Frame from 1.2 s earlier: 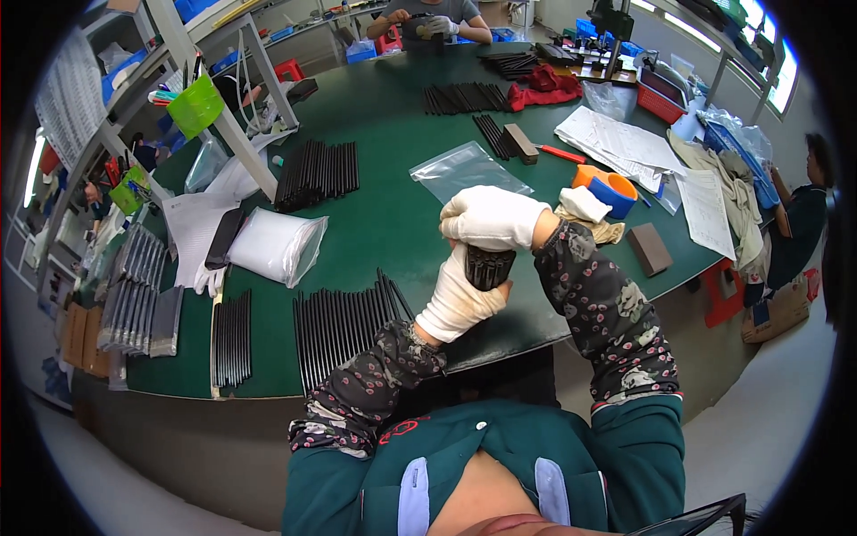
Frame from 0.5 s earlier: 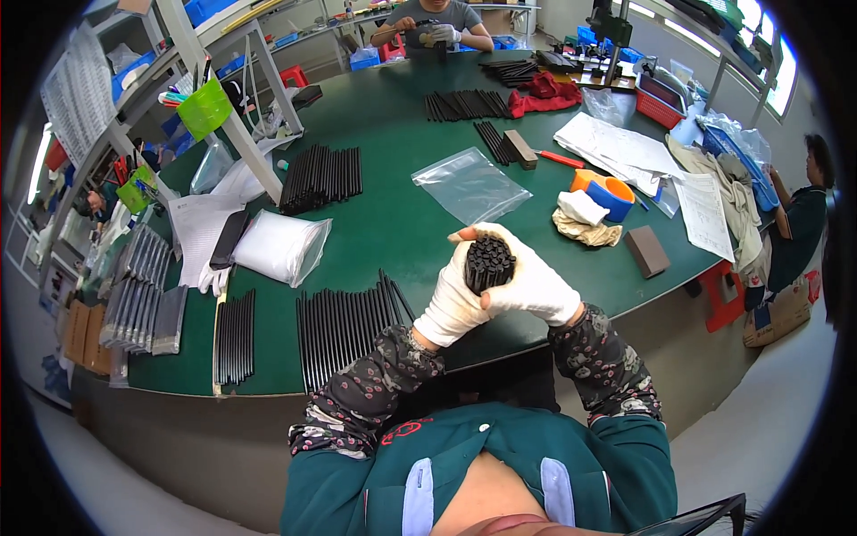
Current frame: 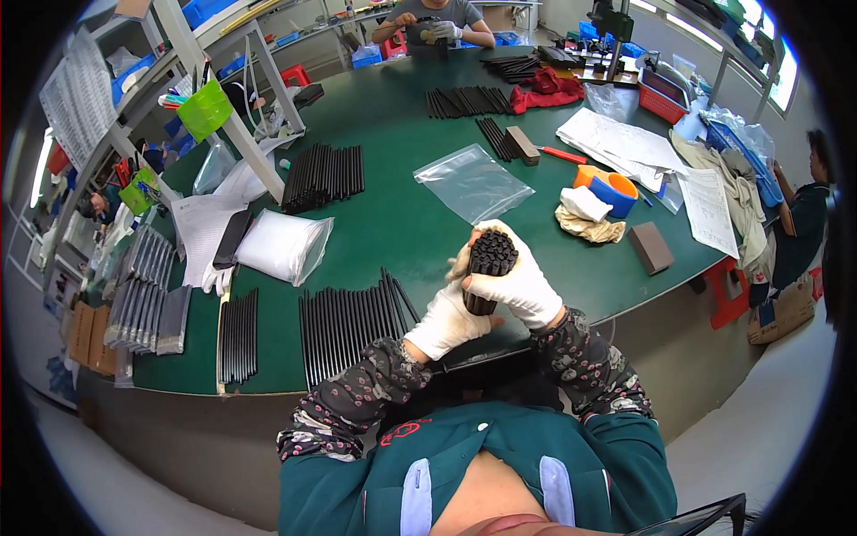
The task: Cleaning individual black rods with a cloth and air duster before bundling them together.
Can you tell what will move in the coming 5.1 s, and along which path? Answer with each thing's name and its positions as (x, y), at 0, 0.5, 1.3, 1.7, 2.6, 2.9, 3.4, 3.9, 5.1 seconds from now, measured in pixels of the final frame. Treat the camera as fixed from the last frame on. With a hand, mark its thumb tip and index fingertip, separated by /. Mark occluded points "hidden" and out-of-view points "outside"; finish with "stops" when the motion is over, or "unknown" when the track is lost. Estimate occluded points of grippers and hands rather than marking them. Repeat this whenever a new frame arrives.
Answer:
bundle of black rods: (487, 271) (454, 310) (467, 252) (468, 255) (470, 262) (464, 276) (483, 255) (476, 253) (471, 257)
left hand: (500, 324)/(490, 275) (454, 318)/(457, 339) (506, 268)/(487, 215) (402, 252)/(423, 232) (497, 266)/(485, 233) (456, 228)/(454, 211) (506, 267)/(494, 230) (507, 265)/(491, 228) (497, 248)/(487, 214)
right hand: (464, 289)/(469, 240) (438, 324)/(443, 282) (450, 302)/(449, 296) (425, 273)/(431, 232) (470, 214)/(465, 222) (419, 238)/(420, 223) (479, 235)/(466, 242) (476, 301)/(459, 261) (553, 316)/(554, 289)

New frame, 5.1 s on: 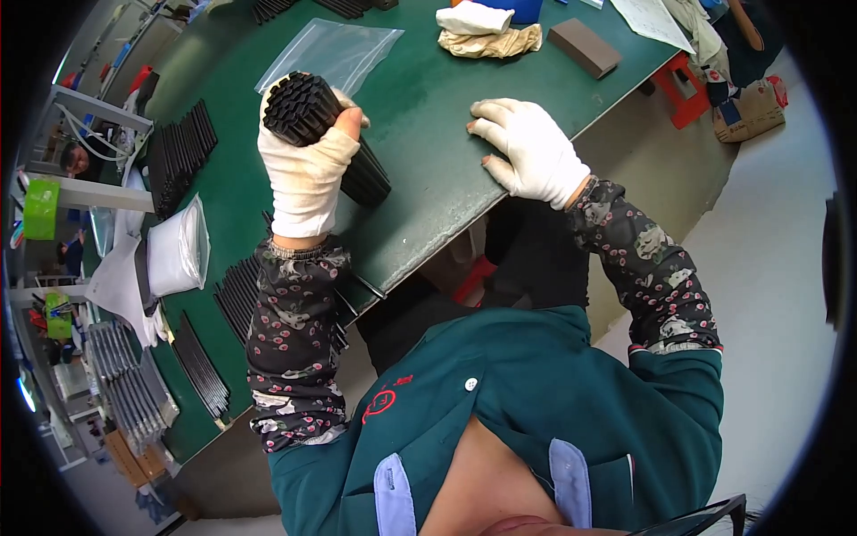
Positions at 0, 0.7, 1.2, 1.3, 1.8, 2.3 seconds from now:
bundle of black rods: (332, 142) (403, 66) (419, 56) (415, 58) (408, 55) (357, 152)
left hand: (359, 113)/(326, 80) (419, 47)/(388, 15) (437, 40)/(399, 10) (426, 39)/(386, 11) (428, 43)/(370, 37) (369, 138)/(329, 135)
right hand: (491, 160)/(477, 128) (472, 174)/(474, 147) (468, 174)/(474, 151) (474, 173)/(478, 151) outside outside

